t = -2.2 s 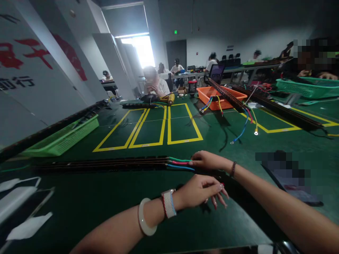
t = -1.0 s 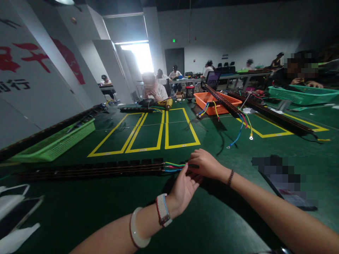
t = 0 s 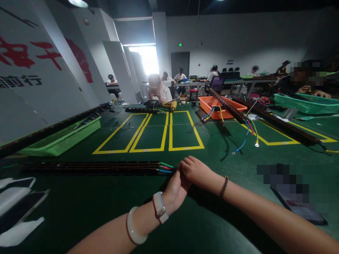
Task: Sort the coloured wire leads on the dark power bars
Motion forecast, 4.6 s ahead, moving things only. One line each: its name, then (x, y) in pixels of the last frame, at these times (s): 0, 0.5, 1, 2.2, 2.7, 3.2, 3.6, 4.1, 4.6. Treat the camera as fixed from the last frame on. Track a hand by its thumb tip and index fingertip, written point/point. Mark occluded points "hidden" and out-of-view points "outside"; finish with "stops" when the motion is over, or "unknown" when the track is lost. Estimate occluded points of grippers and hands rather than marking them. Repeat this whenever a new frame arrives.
long dark power bar with green, red and blue leads: (98, 169) (103, 167) stops
left hand: (181, 168)/(186, 167) (182, 165)/(189, 167) (182, 163)/(191, 168) (183, 163)/(193, 166) (181, 164)/(190, 172) (184, 164)/(192, 168) (183, 163)/(193, 168) (192, 170)/(204, 177) (194, 170)/(204, 190)
right hand: (185, 172)/(184, 172) (192, 171)/(196, 169) (198, 168)/(201, 167) (190, 173)/(199, 178) (191, 164)/(199, 166) (193, 166)/(202, 167) (199, 173)/(196, 172) (199, 173)/(201, 177) (198, 168)/(198, 167)

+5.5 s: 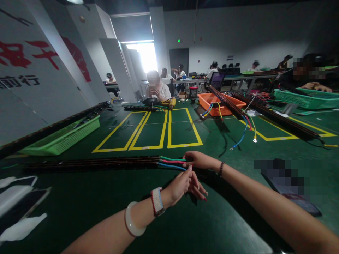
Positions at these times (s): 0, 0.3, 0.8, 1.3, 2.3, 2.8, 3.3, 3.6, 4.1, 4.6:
left hand: (191, 166)/(198, 185) (190, 164)/(197, 185) (191, 165)/(197, 184) (189, 162)/(198, 181) (182, 160)/(184, 162) (182, 160)/(190, 163) (181, 159)/(190, 163) (180, 160)/(186, 164) (181, 161)/(188, 163) (180, 159)/(189, 162)
right hand: (183, 166)/(183, 162) (182, 168)/(185, 167) (187, 170)/(187, 170) (187, 167)/(187, 167) (186, 171)/(185, 168) (194, 171)/(199, 170) (200, 154)/(203, 155) (196, 152)/(198, 150) (187, 162)/(199, 163) (191, 162)/(200, 162)

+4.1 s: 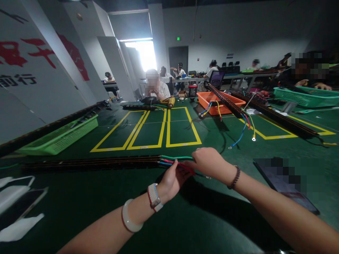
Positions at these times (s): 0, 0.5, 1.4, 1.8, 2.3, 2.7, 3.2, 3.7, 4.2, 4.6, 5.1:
long dark power bar with green, red and blue leads: (99, 162) (98, 163) (99, 162) (99, 161) (99, 162) (97, 162) (97, 163) (93, 165) (96, 165) (95, 164) (90, 159)
left hand: (179, 160)/(186, 162) (177, 159)/(187, 162) (178, 161)/(182, 166) (180, 159)/(193, 168) (191, 166)/(197, 184) (194, 169)/(197, 184) (194, 171)/(197, 187) (197, 176)/(197, 192) (202, 188)/(198, 201) (202, 189)/(198, 203) (187, 175)/(193, 175)
right hand: (185, 162)/(197, 162) (189, 161)/(198, 162) (191, 185)/(189, 168) (198, 166)/(193, 168) (197, 165)/(197, 170) (199, 172)/(196, 172) (180, 166)/(179, 157) (165, 170)/(166, 152) (148, 170)/(154, 154) (149, 167)/(153, 154) (148, 152)/(148, 144)

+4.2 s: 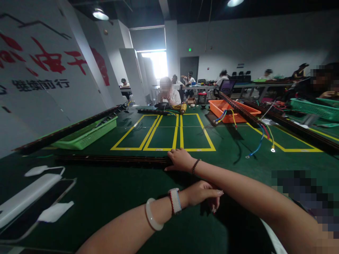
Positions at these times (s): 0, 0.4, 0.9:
left hand: (224, 193)/(218, 206) (223, 194)/(219, 208) (207, 179)/(213, 180)
right hand: (165, 171)/(170, 157) (166, 168)/(169, 156) (167, 154)/(168, 146)

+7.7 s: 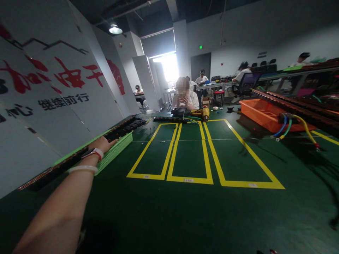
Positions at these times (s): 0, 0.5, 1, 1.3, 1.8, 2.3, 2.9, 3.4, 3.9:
short dark power bar with square sockets and yellow leads: (115, 133) (118, 134) (105, 167) (147, 201) (176, 217) (189, 216) (192, 221) (191, 239) (177, 244)
left hand: (121, 140)/(106, 143) (120, 139)/(105, 133) (90, 194)/(79, 179) (110, 250)/(103, 216) (148, 253)/(137, 221) (149, 248)/(141, 213) (138, 231)/(145, 207) (143, 234)/(149, 203) unknown

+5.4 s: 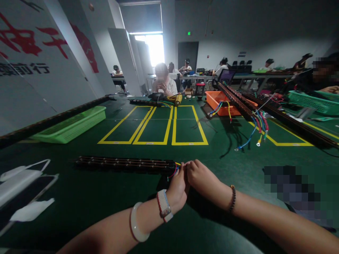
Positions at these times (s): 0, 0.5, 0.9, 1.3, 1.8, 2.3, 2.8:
left hand: (187, 164)/(188, 166) (187, 163)/(192, 167) (187, 164)/(191, 168) (185, 163)/(192, 169) (186, 164)/(192, 171) (186, 163)/(193, 171) (187, 168)/(191, 175)
right hand: (190, 175)/(187, 173) (198, 173)/(203, 172) (198, 176)/(203, 176) (197, 160)/(205, 162) (195, 161)/(202, 161) (197, 181)/(203, 181) (197, 167)/(205, 168)

